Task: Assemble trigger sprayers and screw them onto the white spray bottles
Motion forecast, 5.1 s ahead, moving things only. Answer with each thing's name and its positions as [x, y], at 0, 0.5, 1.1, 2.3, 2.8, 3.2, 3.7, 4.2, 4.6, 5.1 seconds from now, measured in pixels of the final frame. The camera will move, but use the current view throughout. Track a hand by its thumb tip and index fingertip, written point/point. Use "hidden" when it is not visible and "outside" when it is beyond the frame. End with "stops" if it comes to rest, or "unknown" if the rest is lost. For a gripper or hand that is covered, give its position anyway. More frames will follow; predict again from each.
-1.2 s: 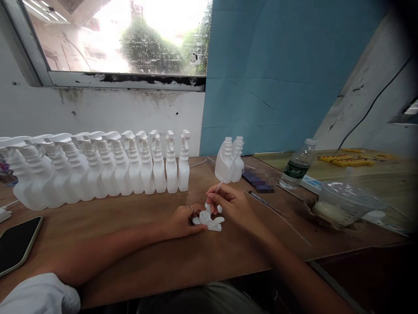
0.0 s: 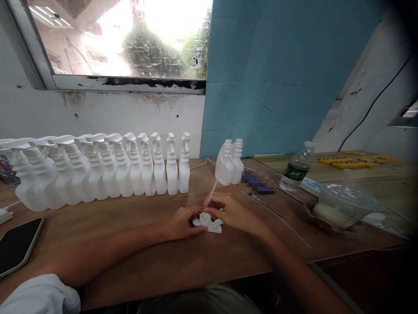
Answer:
white trigger sprayer head: [209, 223] [209, 224] [213, 217] [409, 188] [329, 195] [300, 194] [284, 181] [239, 172] [229, 168] [229, 166]
white spray bottle: [224, 166] [224, 166] [224, 166] [227, 153] [247, 184] [219, 213] [226, 227] [221, 228] [219, 221] [220, 222]
thin translucent dip tube: [216, 181] [225, 181] [218, 178] [294, 154] hidden hidden hidden hidden hidden hidden
left hand: [206, 230]/[206, 216] [208, 230]/[208, 217] [213, 223]/[210, 212] [230, 159]/[227, 145] [257, 196]/[268, 171] [243, 216]/[246, 181] [244, 212]/[230, 192] [237, 206]/[232, 166] [223, 171]/[224, 164] [223, 165]/[226, 158]
right hand: [206, 209]/[208, 214] [211, 211]/[212, 218] [217, 224]/[212, 204] [359, 180]/[377, 166] [304, 194]/[301, 179] [311, 175]/[277, 183] [290, 172]/[262, 166] [240, 178]/[240, 170] [219, 198]/[228, 169] [239, 182]/[220, 180]

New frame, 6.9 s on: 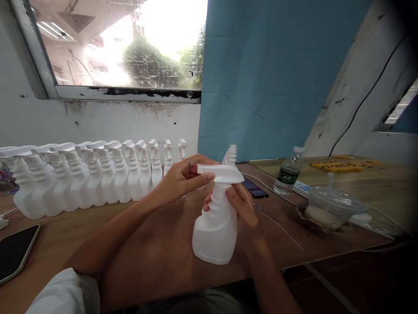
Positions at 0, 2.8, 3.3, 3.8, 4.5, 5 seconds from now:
white trigger sprayer head: [222, 174] [191, 145] stops
white spray bottle: [215, 230] [191, 178] stops
thin translucent dip tube: [279, 224] [279, 224] [279, 224] [279, 224] [279, 224] [251, 213]
small white gasket ring: hidden [225, 203] [225, 205] [208, 215] hidden hidden
left hand: [215, 175]/[217, 170] [212, 228]/[221, 208] [209, 224]/[209, 216] [211, 226]/[209, 216] [206, 221]/[204, 217] [207, 223]/[207, 215]
right hand: [223, 187]/[216, 182] [217, 174]/[215, 176] [224, 205]/[226, 208] [213, 222]/[207, 219] [222, 210]/[214, 206] [267, 226]/[272, 228]

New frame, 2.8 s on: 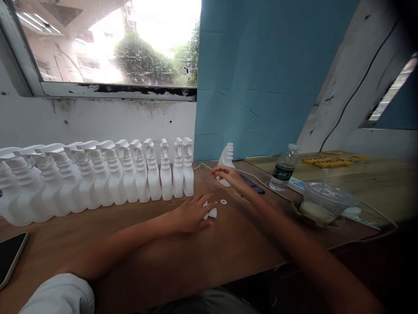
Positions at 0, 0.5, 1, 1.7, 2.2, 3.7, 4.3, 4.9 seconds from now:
thin translucent dip tube: [273, 218] [273, 218] [273, 218] [273, 218] [249, 211] [234, 175] [237, 186] [242, 200]
small white gasket ring: [223, 201] [223, 204] [207, 215] hidden hidden hidden hidden hidden
left hand: [211, 227]/[220, 206] [208, 223]/[208, 215] [210, 226]/[208, 216] [205, 221]/[203, 217] [206, 223]/[205, 214] [207, 225]/[202, 223] [210, 227]/[209, 212] [210, 226]/[210, 213]
right hand: [215, 173]/[212, 174] [223, 204]/[224, 207] [212, 222]/[206, 219] [220, 208]/[213, 205] [265, 223]/[270, 225] [209, 203]/[212, 204] [208, 208]/[210, 211] [206, 208]/[210, 211]

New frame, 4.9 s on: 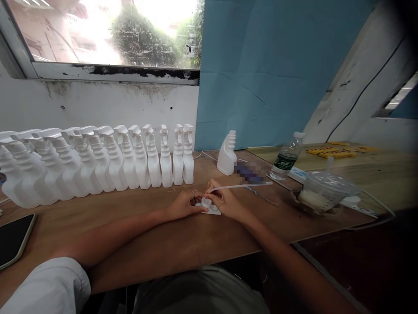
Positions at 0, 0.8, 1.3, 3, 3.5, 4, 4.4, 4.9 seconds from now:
white trigger sprayer head: [209, 206] [210, 207] [210, 206] hidden hidden hidden [232, 130] [211, 142]
white spray bottle: [227, 156] [227, 156] [227, 156] [225, 145] [223, 152] [224, 157] [214, 185] [208, 188]
thin translucent dip tube: [240, 186] [248, 203] [253, 207] hidden hidden hidden hidden hidden
left hand: [208, 212]/[209, 200] [209, 211]/[211, 200] [208, 212]/[211, 200] [226, 152]/[230, 137] [222, 159]/[231, 141] [227, 166]/[242, 146] [223, 178]/[232, 160] [209, 152]/[207, 134]

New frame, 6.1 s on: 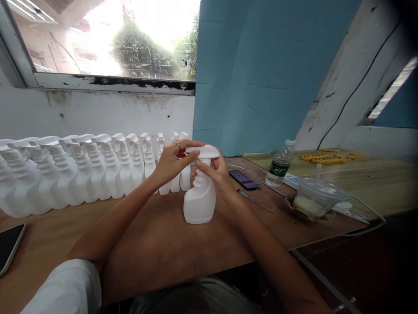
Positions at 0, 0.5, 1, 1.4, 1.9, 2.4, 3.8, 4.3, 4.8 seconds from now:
white trigger sprayer head: [203, 153] [203, 153] [205, 153] [209, 151] [213, 144] [208, 142] [200, 139] stops
white spray bottle: [200, 198] [200, 198] [201, 181] [204, 192] [208, 181] [203, 177] [197, 172] stops
left hand: [200, 152]/[204, 147] [200, 152]/[204, 147] [237, 221]/[242, 224] [230, 237]/[227, 233] [220, 220]/[220, 213] [220, 220]/[221, 214] [234, 282]/[250, 251] [237, 312]/[265, 291] outside
right hand: [200, 163]/[205, 148] [198, 161]/[200, 157] [190, 164]/[198, 166] [196, 164]/[204, 160] [204, 163]/[216, 156] [201, 169]/[206, 160] [199, 174]/[198, 170] stops

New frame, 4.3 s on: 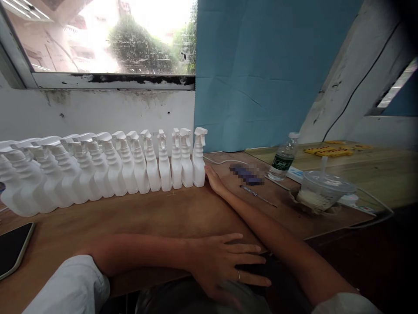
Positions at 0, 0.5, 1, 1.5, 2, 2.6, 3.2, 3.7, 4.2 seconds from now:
white trigger sprayer head: [201, 135] [201, 135] [201, 135] [201, 135] [201, 135] [201, 135] [201, 136] [223, 141] [242, 153]
white spray bottle: [199, 167] [199, 167] [199, 167] [199, 167] [199, 167] [199, 167] [198, 169] [216, 179] [222, 192]
left hand: [241, 304]/[268, 284] outside outside [243, 313]/outside outside [211, 301]/[200, 290] [230, 240]/[229, 237] [215, 199]/[203, 179] [225, 225]/[213, 186]

